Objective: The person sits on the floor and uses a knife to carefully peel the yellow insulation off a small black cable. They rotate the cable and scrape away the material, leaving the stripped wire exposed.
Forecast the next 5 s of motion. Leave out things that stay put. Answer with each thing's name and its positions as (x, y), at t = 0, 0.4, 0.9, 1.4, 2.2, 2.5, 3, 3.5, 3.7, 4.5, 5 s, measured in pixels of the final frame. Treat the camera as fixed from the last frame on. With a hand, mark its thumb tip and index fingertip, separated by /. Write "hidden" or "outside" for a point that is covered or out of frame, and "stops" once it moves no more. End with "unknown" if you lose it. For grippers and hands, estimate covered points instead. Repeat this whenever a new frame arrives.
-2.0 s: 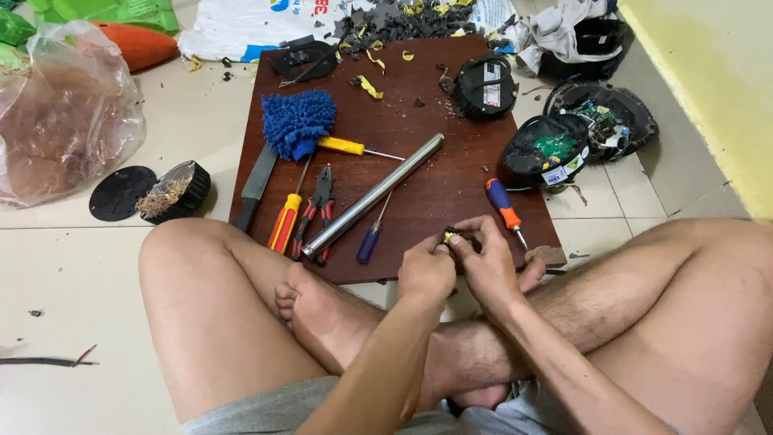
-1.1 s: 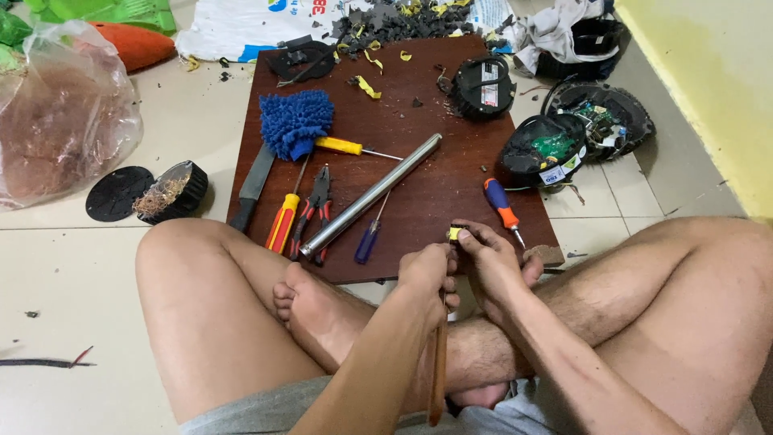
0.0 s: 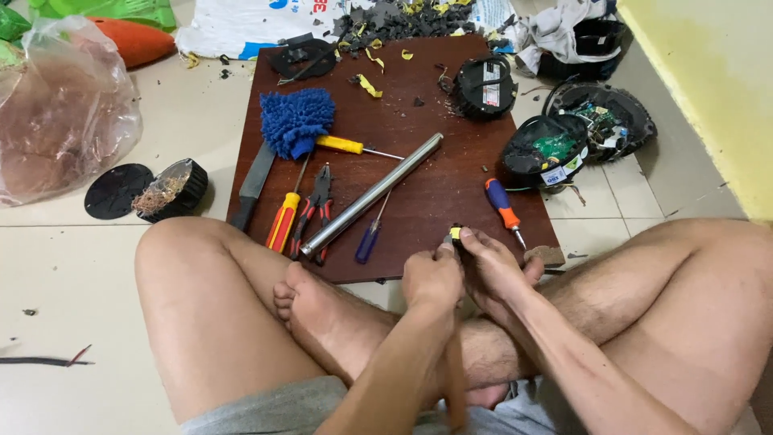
wooden-handled knife: (454, 332) (427, 322) (433, 323) (434, 327) (393, 302) hidden hidden hidden hidden hidden (408, 295)
small black component wrapped in yellow tape: (457, 233) (462, 230) (459, 232) (458, 234) (442, 250) (458, 234) (460, 231) (461, 230) (459, 230) (464, 228) (454, 234)
left hand: (445, 247)/(454, 266) (435, 246)/(448, 263) (441, 245)/(457, 266) (443, 250)/(445, 264) (400, 220)/(396, 231) (422, 236)/(422, 245) (435, 229)/(445, 245) (445, 244)/(449, 234) (443, 243)/(451, 232) (421, 237)/(425, 229) (450, 244)/(440, 254)
right hand: (463, 227)/(454, 230) (473, 228)/(467, 228) (469, 224)/(460, 227) (468, 228)/(456, 231) (450, 242)/(441, 245) (472, 232)/(468, 232) (471, 226)/(464, 222) (469, 225)/(462, 220) (470, 227)/(463, 221) (477, 228)/(468, 222) (466, 231)/(459, 231)

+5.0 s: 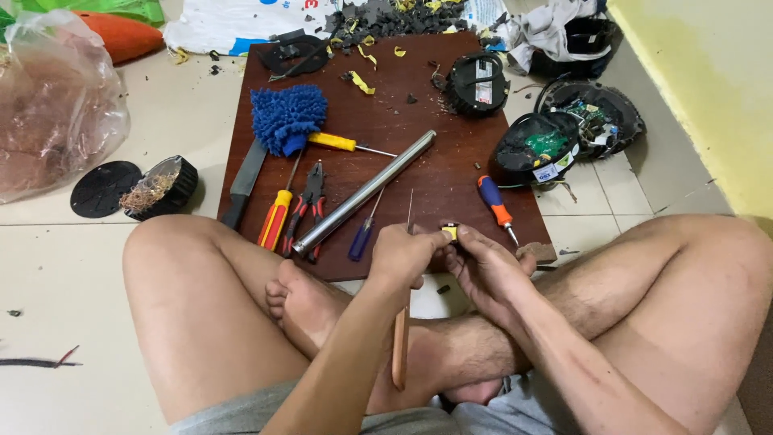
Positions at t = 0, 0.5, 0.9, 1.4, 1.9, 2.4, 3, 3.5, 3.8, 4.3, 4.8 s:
wooden-handled knife: (403, 294) (415, 294) (411, 297) (425, 293) (422, 293) (414, 288) (416, 293) (403, 285) (404, 286) (399, 282) (394, 289)
small black component wrapped in yellow tape: (449, 232) (453, 238) (446, 245) (452, 237) (453, 241) (448, 239) (459, 235) (458, 236) (458, 237) (464, 234) (466, 233)
long strip of yellow tape: hidden hidden hidden (440, 231) (440, 236) (436, 232) (425, 226) (418, 224) (421, 225) (413, 224) (441, 244)
left hand: (446, 242)/(435, 252) (443, 238)/(441, 249) (438, 243)/(434, 250) (431, 229)/(432, 239) (426, 234)/(430, 241) (426, 229)/(423, 235) (401, 230)/(405, 234) (386, 222)/(395, 226) (388, 221)/(394, 226) (376, 224)/(378, 229) (385, 231)/(384, 237)
right hand: (462, 229)/(455, 230) (458, 236)/(454, 239) (450, 230)/(452, 247) (461, 228)/(457, 238) (459, 232)/(456, 236) (452, 230)/(452, 243) (473, 230)/(459, 223) (469, 232)/(470, 234) (464, 226)/(466, 237) (477, 223)/(460, 233) (480, 219)/(458, 232)

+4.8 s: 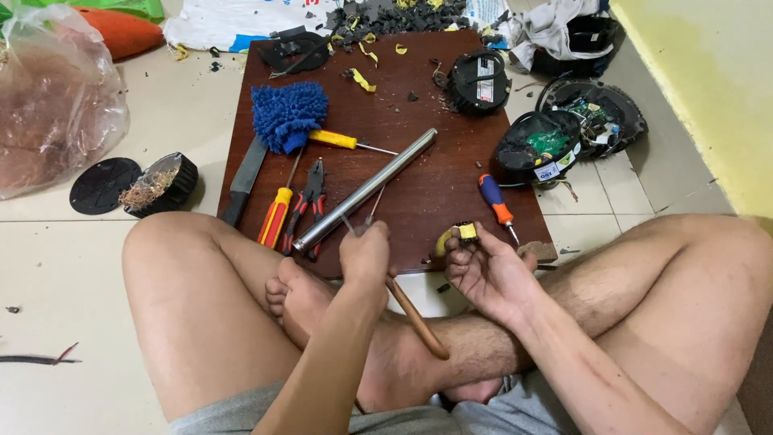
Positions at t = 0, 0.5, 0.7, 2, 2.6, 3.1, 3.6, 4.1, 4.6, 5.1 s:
wooden-handled knife: (394, 288) (405, 290) (404, 293) (381, 286) (406, 320) (416, 327) (432, 329) (438, 335) (429, 334) (421, 329)
small black component wrapped in yellow tape: (466, 232) (457, 239) (446, 241) (470, 236) (453, 233) (454, 230) (453, 236) (455, 240) (451, 241) (432, 263)
long strip of yellow tape: (441, 243) (426, 233) (419, 229) (342, 125) stops
left hand: (385, 229)/(384, 235) (443, 241)/(433, 249) (434, 239)/(429, 250) (397, 198)/(407, 223) (441, 243)/(453, 265) (447, 248)/(461, 269) (451, 249)/(467, 269) (446, 251)/(465, 272) (444, 248)/(460, 267) (401, 216)/(409, 246)
right hand: (480, 218)/(458, 231) (474, 219)/(453, 246) (449, 226)/(441, 236) (488, 220)/(459, 225) (467, 222)/(450, 239) (470, 223)/(461, 230) (467, 226)/(454, 223) (461, 236)/(444, 234) (458, 237)/(443, 237) (442, 256)/(430, 256)

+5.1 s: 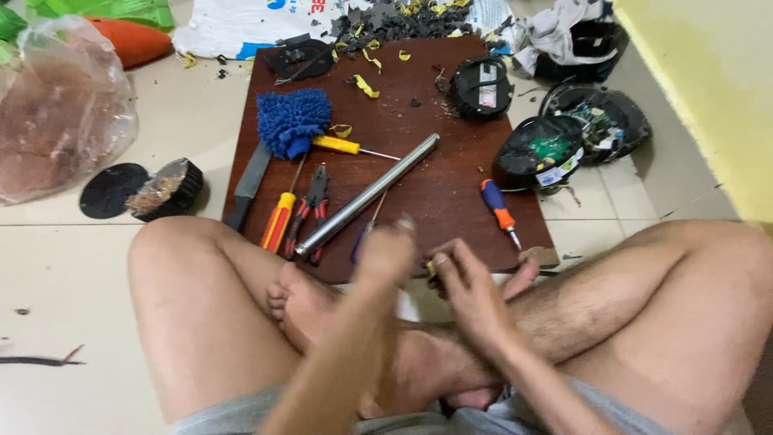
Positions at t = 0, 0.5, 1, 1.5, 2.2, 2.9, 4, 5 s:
wooden-handled knife: (422, 333) (415, 329) (418, 333) (424, 335) (398, 320) (405, 326) (423, 331) (356, 288)
small black component wrapped in yellow tape: (432, 267) (457, 241) (459, 244) (458, 243) (459, 243) (457, 240) (460, 240) (453, 244)
left hand: (401, 221)/(409, 251) (448, 255)/(456, 274) (445, 256)/(458, 282) (446, 255)/(462, 277) (423, 259)/(427, 277) (443, 267)/(436, 268) (449, 256)/(457, 276) (420, 256)/(431, 244)
right hand: (442, 260)/(431, 260) (461, 237)/(451, 230) (470, 233)/(464, 237) (473, 236)/(461, 231) (471, 231)/(459, 227) (467, 237)/(466, 228) (468, 239)/(463, 229) (470, 226)/(467, 245)

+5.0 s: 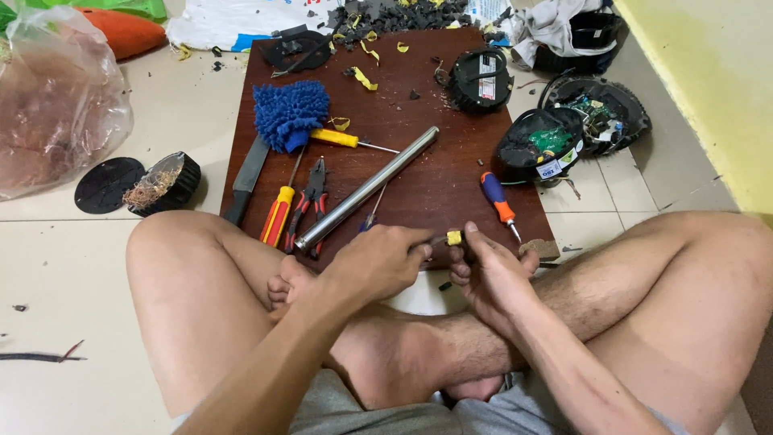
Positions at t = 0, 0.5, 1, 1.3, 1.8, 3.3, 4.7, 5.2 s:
wooden-handled knife: (356, 280) (353, 274) (351, 271) (359, 284) hidden (380, 277) (376, 299) (385, 293)
small black component wrapped in yellow tape: (454, 238) (451, 241) (451, 243) (453, 243) (444, 242) (436, 241) (431, 246) (437, 249)
left hand: (422, 249)/(433, 238) (427, 255)/(441, 241) (424, 257)/(444, 242) (423, 257)/(441, 241) (420, 251)/(432, 233) (436, 238)/(427, 236) (420, 241)/(424, 245) (431, 247)/(429, 245)
right hand: (472, 220)/(468, 239) (466, 219)/(464, 241) (464, 223)/(462, 244) (465, 223)/(464, 244) (452, 225)/(452, 242) (443, 239)/(435, 232) (440, 244)/(444, 236) (438, 239)/(439, 255)

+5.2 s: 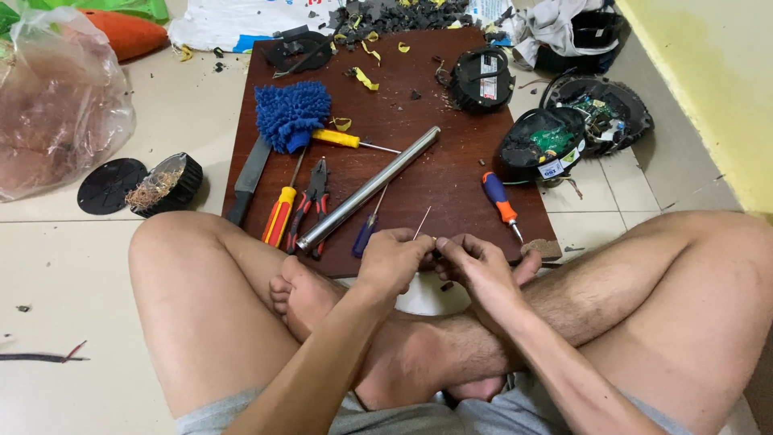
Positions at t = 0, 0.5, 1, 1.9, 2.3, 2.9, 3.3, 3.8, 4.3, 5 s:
wooden-handled knife: (385, 294) (391, 297) (385, 299) (385, 301) (373, 305) (381, 306) (396, 298) (402, 294) (397, 289) (371, 275)
small black component wrapped in yellow tape: (437, 250) (442, 253) (440, 252) (433, 252) (433, 252) (436, 247) (440, 239) (440, 244) (469, 238) (455, 234)
short scrap of yellow tape: hidden hidden (432, 244) (427, 245) (418, 245) (421, 235) (421, 228) (429, 225) (403, 216) (382, 196)
left hand: (431, 248)/(429, 246) (436, 247)/(430, 249) (419, 243)/(423, 254) (415, 244)/(422, 257) (401, 241)/(403, 255) (427, 236)/(423, 241) (428, 229)/(425, 245) (433, 234)/(431, 244) (397, 222)/(407, 226) (406, 210)/(387, 215)
right hand: (438, 240)/(439, 256) (443, 241)/(439, 265) (452, 247)/(444, 258) (438, 242)/(439, 253) (439, 246)/(435, 253) (444, 241)/(438, 247) (451, 240)/(452, 241) (444, 231)/(445, 249) (476, 233)/(467, 233) (466, 241)/(465, 235)

